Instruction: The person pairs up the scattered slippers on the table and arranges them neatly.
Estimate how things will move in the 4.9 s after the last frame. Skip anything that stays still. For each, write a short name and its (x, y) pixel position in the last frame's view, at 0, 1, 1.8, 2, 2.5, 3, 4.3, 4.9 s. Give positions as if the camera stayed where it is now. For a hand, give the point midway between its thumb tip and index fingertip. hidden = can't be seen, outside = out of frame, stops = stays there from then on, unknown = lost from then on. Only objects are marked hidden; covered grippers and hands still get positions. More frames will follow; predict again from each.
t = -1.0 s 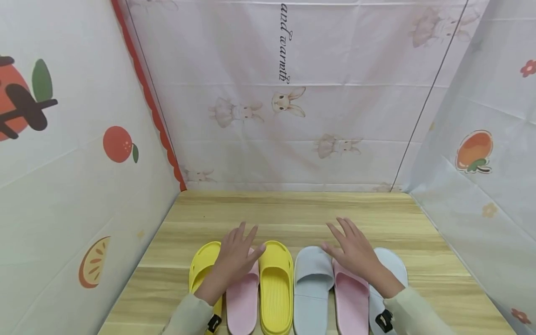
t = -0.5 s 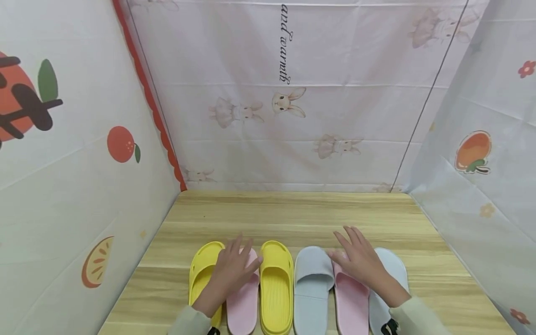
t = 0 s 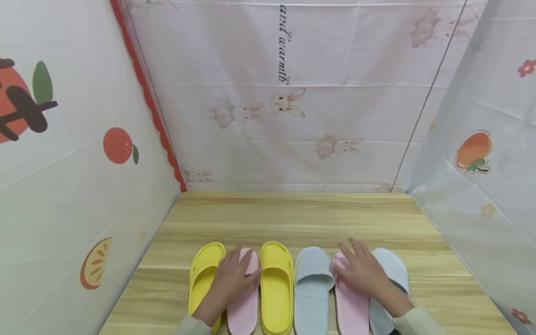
pink slipper: (243, 292) (243, 292) (237, 297) (237, 296) (238, 286) (240, 278) (244, 261) (247, 254)
pink slipper: (352, 296) (351, 295) (348, 306) (349, 305) (350, 300) (350, 294) (348, 279) (347, 272)
left hand: (253, 259) (250, 260) (247, 264) (247, 263) (249, 255) (250, 250) (250, 236) (251, 229)
right hand: (331, 252) (331, 260) (331, 270) (331, 269) (331, 263) (332, 258) (331, 247) (330, 241)

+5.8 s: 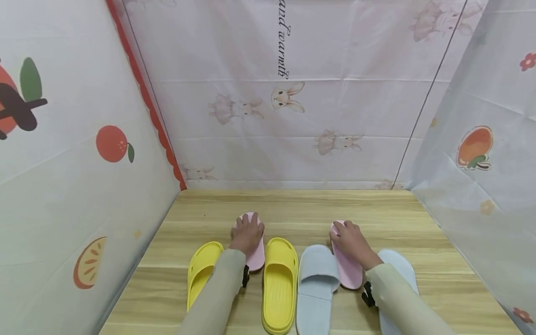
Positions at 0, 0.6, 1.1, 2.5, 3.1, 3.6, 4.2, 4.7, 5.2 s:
pink slipper: (253, 242) (253, 232) (255, 228) (265, 217) (272, 213) (277, 213) (286, 213) stops
pink slipper: (347, 255) (342, 244) (340, 240) (334, 227) (330, 222) (326, 220) (319, 218) (315, 216) (312, 217)
left hand: (256, 219) (256, 210) (258, 209) (267, 202) (275, 198) (280, 196) (289, 195) (293, 195) (294, 195)
right hand: (329, 226) (325, 218) (324, 214) (318, 203) (314, 201) (310, 199) (305, 198) (300, 197) (299, 198)

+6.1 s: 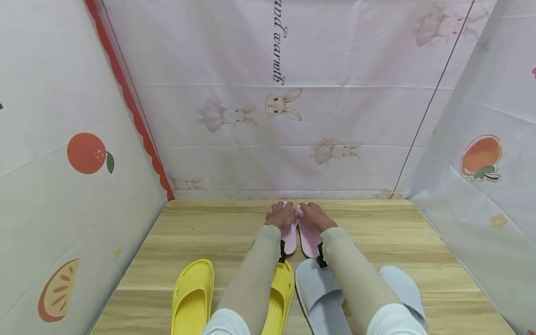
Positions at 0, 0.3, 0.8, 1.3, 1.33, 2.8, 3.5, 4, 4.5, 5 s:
left hand: (290, 205) (289, 201) (289, 198) (288, 202) (288, 202) (301, 220) (320, 247) (329, 263) (331, 271) (333, 280)
right hand: (294, 210) (294, 205) (295, 201) (293, 205) (293, 206) (312, 225) (339, 236) (351, 246) (363, 252) (366, 261)

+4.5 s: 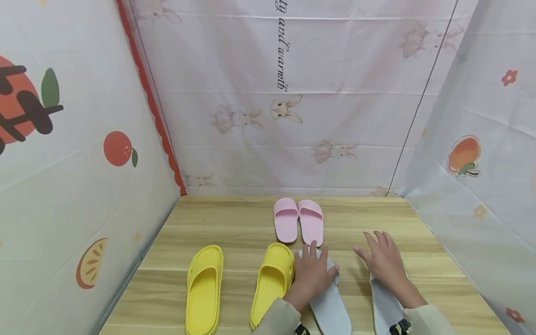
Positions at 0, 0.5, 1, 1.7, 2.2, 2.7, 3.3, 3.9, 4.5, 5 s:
light gray slipper: (324, 291) (324, 291) (324, 291) (324, 291) (324, 291) (325, 291) (331, 292) (336, 292) (339, 292) (341, 291)
left hand: (327, 255) (329, 263) (327, 262) (330, 262) (331, 263) (335, 264) (342, 266) (346, 266) (350, 266) (351, 263)
right hand: (356, 239) (359, 247) (363, 252) (366, 260) (368, 264) (368, 265) (364, 264) stops

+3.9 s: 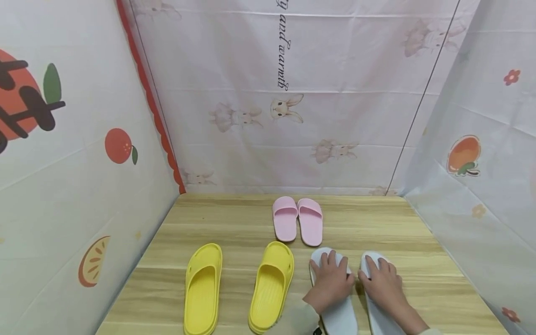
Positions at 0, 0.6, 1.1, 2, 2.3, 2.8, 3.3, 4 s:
light gray slipper: (335, 291) (338, 291) (340, 290) (345, 287) (346, 285) (347, 280) (347, 276) (347, 275)
light gray slipper: (384, 297) (383, 297) (384, 296) (387, 293) (387, 291) (388, 287) (388, 282) (388, 277)
left hand: (346, 266) (349, 265) (350, 262) (355, 259) (356, 256) (357, 253) stops
right hand: (359, 263) (359, 262) (361, 260) (365, 256) (365, 254) (365, 251) (365, 246) (365, 243)

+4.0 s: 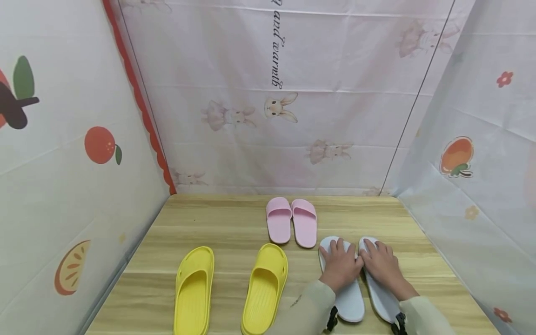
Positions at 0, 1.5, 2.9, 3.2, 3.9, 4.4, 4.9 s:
light gray slipper: (342, 277) (344, 266) (344, 254) (343, 252) (343, 247) (343, 243) (343, 239)
light gray slipper: (383, 279) (384, 267) (383, 260) (382, 259) (381, 253) (380, 248) (379, 245)
left hand: (354, 252) (355, 241) (351, 231) (351, 229) (352, 224) (351, 220) (351, 217)
right hand: (360, 244) (361, 234) (361, 229) (361, 227) (360, 223) (360, 218) (360, 215)

